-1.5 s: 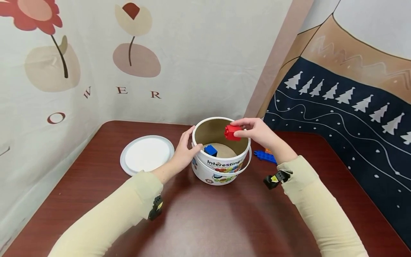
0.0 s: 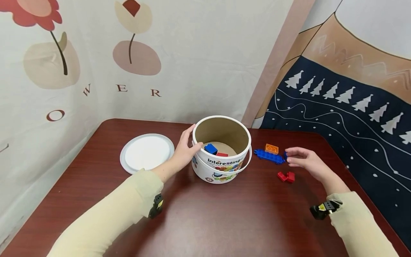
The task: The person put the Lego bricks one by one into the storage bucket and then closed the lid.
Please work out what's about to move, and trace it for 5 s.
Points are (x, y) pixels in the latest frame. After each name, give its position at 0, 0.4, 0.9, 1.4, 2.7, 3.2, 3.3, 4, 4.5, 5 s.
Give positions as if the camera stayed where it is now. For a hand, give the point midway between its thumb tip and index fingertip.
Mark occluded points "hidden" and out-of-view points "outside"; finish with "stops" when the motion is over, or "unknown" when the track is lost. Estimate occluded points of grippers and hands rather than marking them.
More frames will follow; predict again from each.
square red brick: (291, 176) (291, 176) (290, 175) (290, 173) (273, 140) (255, 131) (251, 130) (235, 131) (222, 148) (222, 148)
right hand: (281, 155) (288, 167) (285, 176) (283, 172) (267, 137) (250, 128) (246, 127) (229, 128) (245, 125) (273, 148)

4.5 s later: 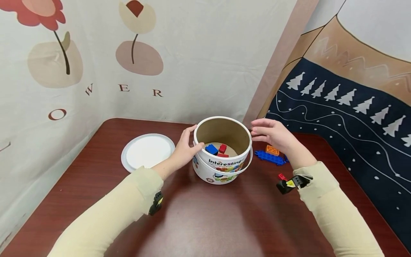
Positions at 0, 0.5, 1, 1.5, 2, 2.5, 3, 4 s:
small narrow red brick: (283, 177) (283, 177) (283, 177) (282, 176) (283, 174) (282, 166) (278, 155) (257, 134)
right hand: (247, 126) (275, 150) (281, 171) (277, 178) (276, 174) (275, 166) (272, 154) (253, 132)

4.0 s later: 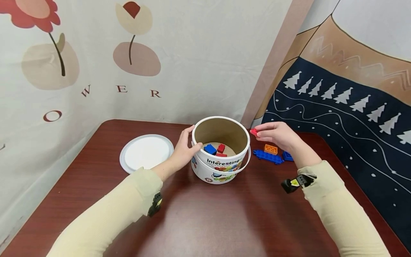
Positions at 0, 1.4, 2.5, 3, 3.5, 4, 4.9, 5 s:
right hand: (251, 131) (228, 130) (272, 148) (273, 152) (269, 158) (266, 164) (271, 157) (271, 155)

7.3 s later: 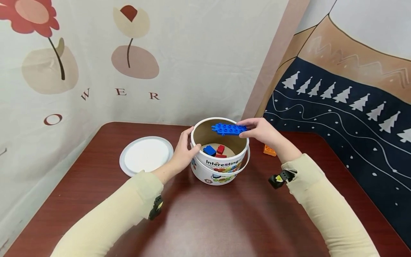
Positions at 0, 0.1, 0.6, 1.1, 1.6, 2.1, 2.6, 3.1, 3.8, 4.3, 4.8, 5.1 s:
long blue Lego base: (229, 129) (227, 130) (222, 135) (212, 151) stops
orange brick: (270, 151) (270, 151) (270, 151) (270, 151) (270, 151) (270, 151) (270, 151) (264, 150) (266, 147) (267, 144) (269, 139) (268, 136)
right hand: (233, 130) (231, 130) (226, 133) (238, 128) (268, 133) (272, 142) (269, 147) (263, 152) (265, 148) (266, 143) (268, 137) (267, 135)

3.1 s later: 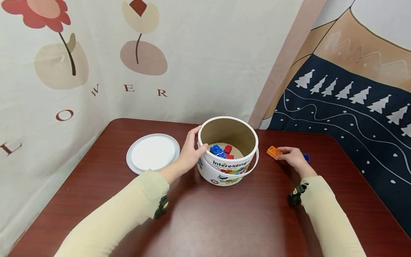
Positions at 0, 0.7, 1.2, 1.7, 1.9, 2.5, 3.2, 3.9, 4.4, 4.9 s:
orange brick: (275, 153) (277, 150) (278, 146) (281, 141) (280, 138) (271, 133) (250, 133) (239, 156) stops
right hand: (272, 153) (274, 150) (276, 144) (278, 139) (277, 136) (269, 130) (248, 131) (238, 133) (270, 127) (296, 140)

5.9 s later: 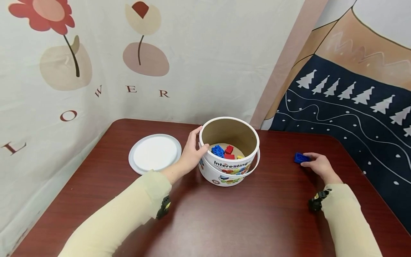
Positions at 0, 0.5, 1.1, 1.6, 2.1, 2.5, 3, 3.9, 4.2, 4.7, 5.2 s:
dark blue rectangular brick: (302, 158) (301, 158) (295, 152) (289, 145) (280, 135) (273, 132) (257, 131) (239, 156) stops
left hand: (199, 135) (199, 135) (199, 136) (199, 136) (199, 136) (199, 136) (199, 136) (199, 136) (200, 136) (187, 129) (145, 122)
right hand: (297, 159) (296, 158) (290, 151) (284, 143) (275, 133) (268, 130) (252, 129) (238, 131) (239, 129) (215, 114) (178, 117)

